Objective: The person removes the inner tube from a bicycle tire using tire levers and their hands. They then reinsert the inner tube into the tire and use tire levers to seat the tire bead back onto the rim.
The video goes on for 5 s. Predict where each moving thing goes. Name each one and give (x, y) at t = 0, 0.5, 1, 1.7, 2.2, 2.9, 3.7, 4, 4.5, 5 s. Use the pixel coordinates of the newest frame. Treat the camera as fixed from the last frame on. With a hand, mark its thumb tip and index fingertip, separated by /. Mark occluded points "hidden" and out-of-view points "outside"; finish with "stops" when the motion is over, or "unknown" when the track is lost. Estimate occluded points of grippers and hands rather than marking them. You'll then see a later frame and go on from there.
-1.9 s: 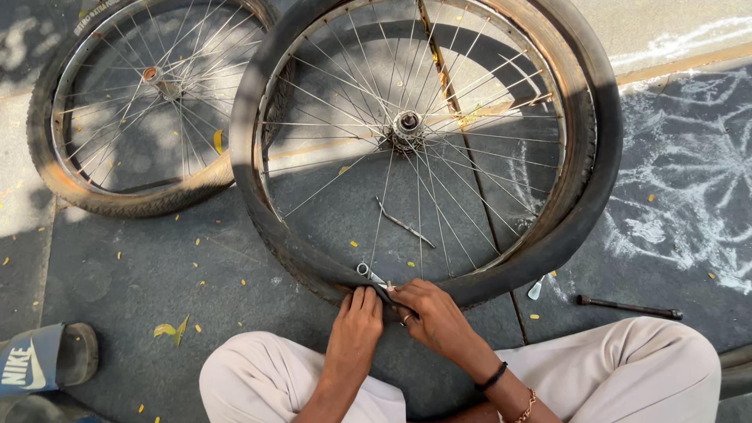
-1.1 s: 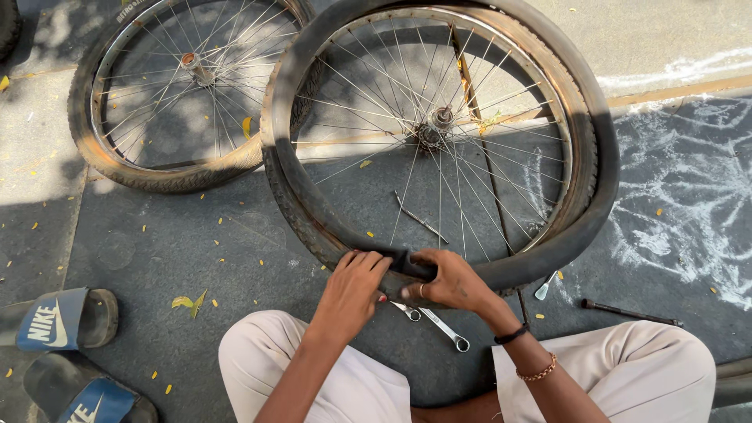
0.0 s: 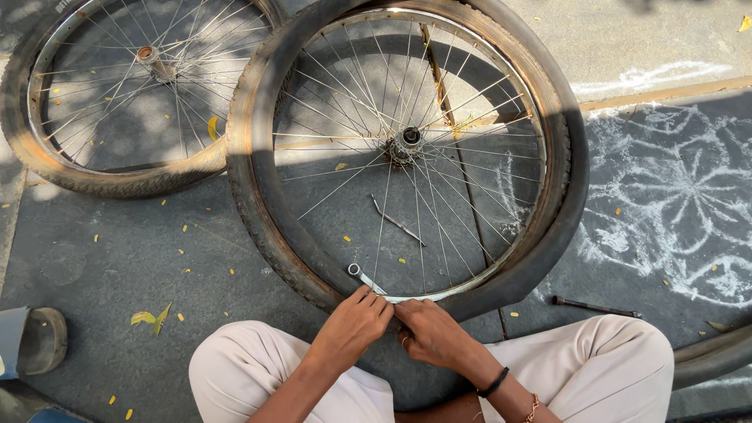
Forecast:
bicycle wheel with sprocket and tire: (405, 146) (402, 146) (403, 151) (404, 149) (399, 151) (398, 111) (396, 104) stops
black inner tube: (535, 266) (544, 267) (547, 276) (554, 263) (542, 260) (524, 202) (518, 209) (520, 209) (519, 201) (513, 199)
left hand: (370, 323)/(381, 307) (362, 328)/(367, 319) (384, 309)/(384, 298) (393, 305)/(397, 302) (406, 304)/(405, 301) (400, 252)/(403, 235) (396, 249)/(397, 237) (396, 249)/(397, 239) (393, 239)/(396, 238) (390, 220)/(395, 218)
right hand: (407, 335)/(401, 321) (397, 346)/(392, 319) (400, 346)/(397, 314) (412, 343)/(405, 316) (432, 336)/(429, 322) (422, 279)/(420, 261) (423, 262)/(409, 242) (421, 266)/(411, 240) (417, 258)/(410, 237) (405, 267)/(405, 249)

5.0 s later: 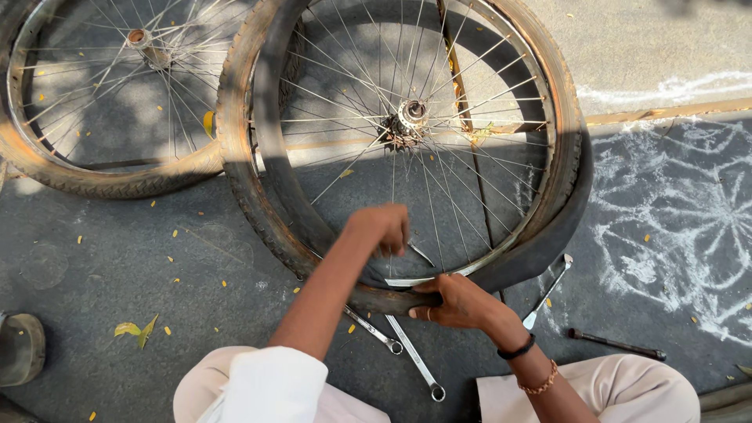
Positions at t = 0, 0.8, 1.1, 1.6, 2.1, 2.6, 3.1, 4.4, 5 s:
black inner tube: (544, 244) (548, 243) (548, 240) (557, 249) (553, 267) (543, 263) (536, 266) (542, 258) (539, 258)
left hand: (398, 254)/(403, 250) (412, 306)/(385, 290) (407, 322)/(374, 297) (424, 311)/(406, 323) (385, 290)/(357, 293) (373, 287)/(353, 289) (376, 277)/(343, 289) (393, 288)/(380, 296) (400, 290)/(406, 301)
right hand: (414, 316)/(414, 291) (446, 281)/(441, 277) (445, 288)/(430, 279) (433, 326)/(432, 285) (417, 321)/(418, 309) (399, 318)/(396, 293) (396, 307)/(390, 288) (425, 279)/(427, 278) (426, 290)/(426, 284)

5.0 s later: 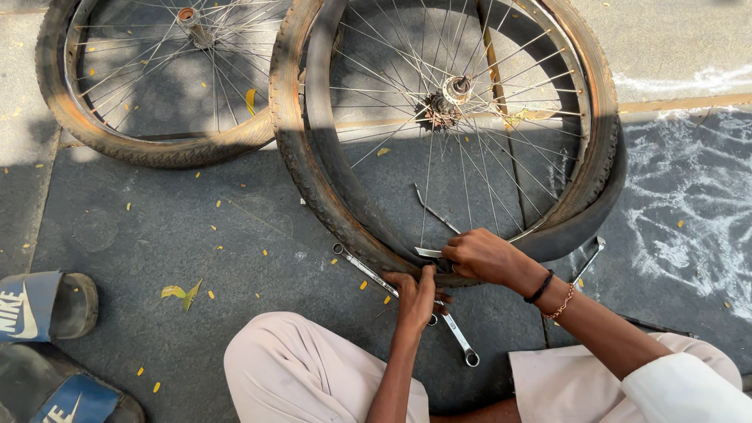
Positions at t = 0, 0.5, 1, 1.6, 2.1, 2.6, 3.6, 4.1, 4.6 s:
black inner tube: (571, 234) (575, 232) (574, 228) (573, 227) (577, 225) (583, 231) (595, 236) (577, 236) (578, 236)
left hand: (429, 262)/(432, 275) (431, 263)/(403, 268) (428, 261)/(435, 276) (431, 263)/(406, 277) (429, 262)/(427, 275) (425, 261)/(428, 274) (410, 261)/(408, 246) (395, 262)/(401, 250) (396, 260)/(404, 251)
right hand: (455, 263)/(456, 258) (456, 262)/(461, 254) (449, 258)/(452, 248) (439, 261)/(443, 243) (441, 264)/(458, 249) (440, 267)/(459, 250) (499, 229)/(489, 213) (433, 244)/(421, 229) (430, 247)/(418, 237)

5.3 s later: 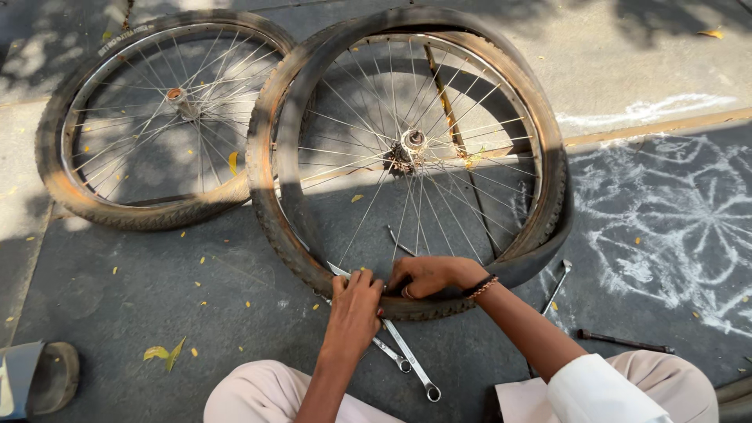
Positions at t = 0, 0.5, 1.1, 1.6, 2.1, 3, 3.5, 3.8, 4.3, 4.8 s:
bicycle wheel with sprocket and tire: (407, 150) (411, 152) (418, 148) (417, 149) (424, 153) (416, 147) stops
black inner tube: (532, 262) (534, 265) (546, 252) (562, 234) (563, 243) (535, 262) (534, 260) stops
left hand: (374, 307)/(378, 286) (394, 324)/(380, 299) (386, 316)/(383, 285) (389, 321)/(386, 295) (386, 293)/(392, 285) (375, 280)/(361, 268) (377, 266)/(370, 266) (359, 262)/(298, 250) (367, 292)/(312, 292) (375, 293)/(371, 280)
right hand: (403, 290)/(390, 287) (469, 318)/(463, 281) (467, 262)/(462, 251) (500, 268)/(493, 254) (510, 279)/(505, 254) (403, 321)/(406, 280) (392, 287)/(388, 281) (392, 293)/(389, 282) (389, 299)/(372, 282) (382, 299)/(366, 275)

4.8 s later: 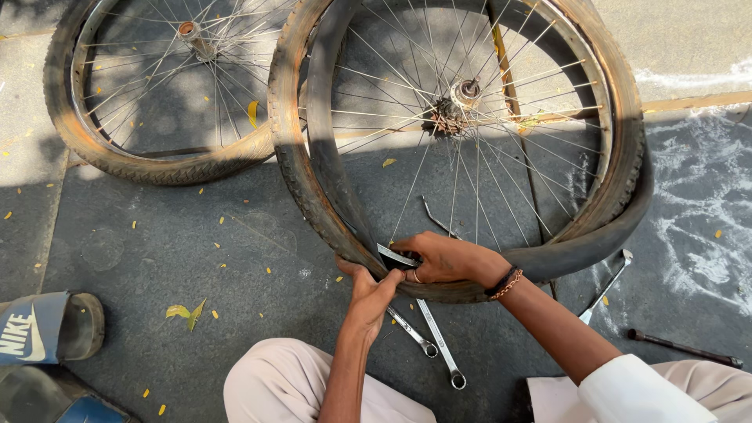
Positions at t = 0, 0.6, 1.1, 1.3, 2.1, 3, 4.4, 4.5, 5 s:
bicycle wheel with sprocket and tire: (457, 105) (456, 107) (456, 110) (455, 107) (471, 114) (471, 111) (458, 110) stops
black inner tube: (590, 248) (590, 247) (587, 250) (586, 247) (605, 270) (611, 251) (594, 250) (596, 251) (582, 247)
left hand: (400, 272)/(396, 256) (400, 273)/(389, 254) (400, 271)/(387, 258) (393, 267)/(388, 256) (372, 242)/(313, 228) (390, 271)/(398, 261) (403, 282)/(408, 273) (407, 281)/(412, 269) (405, 287)/(411, 270)
right hand: (408, 281)/(392, 252) (408, 269)/(413, 255) (403, 269)/(410, 253) (398, 268)/(402, 251) (503, 303)/(509, 264) (511, 249)/(513, 234) (438, 260)/(427, 249) (437, 262)/(425, 254) (439, 263)/(433, 259)

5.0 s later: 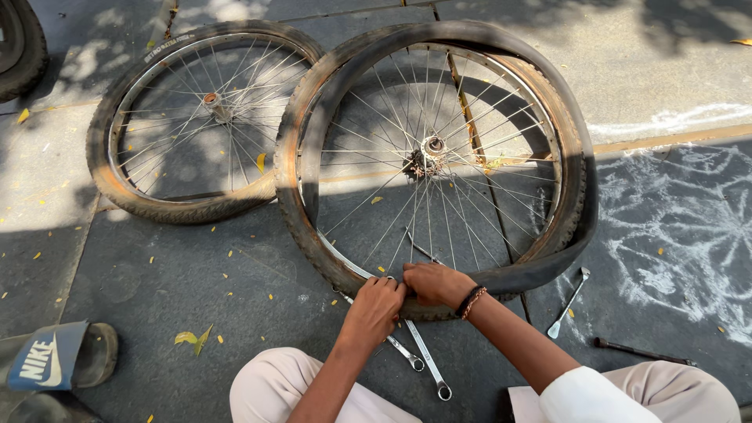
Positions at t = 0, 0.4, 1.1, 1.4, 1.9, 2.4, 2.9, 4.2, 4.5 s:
black inner tube: (543, 270) (558, 265) (561, 291) (561, 292) (553, 292) (557, 287) (553, 282) (584, 280) (607, 245)
left hand: (390, 315)/(394, 297) (408, 325)/(406, 300) (367, 286)/(368, 264) (371, 299)/(374, 271) (368, 301)/(376, 277) (374, 298)/(378, 277) (378, 310)/(381, 290) (392, 298)/(392, 279) (390, 308)/(393, 288)
right hand: (421, 293)/(416, 290) (449, 302)/(445, 284) (411, 297)/(413, 270) (420, 274)/(420, 258) (395, 284)/(396, 263) (404, 290)/(402, 284) (399, 292)/(397, 281) (498, 301)/(489, 284) (503, 243)/(496, 235)

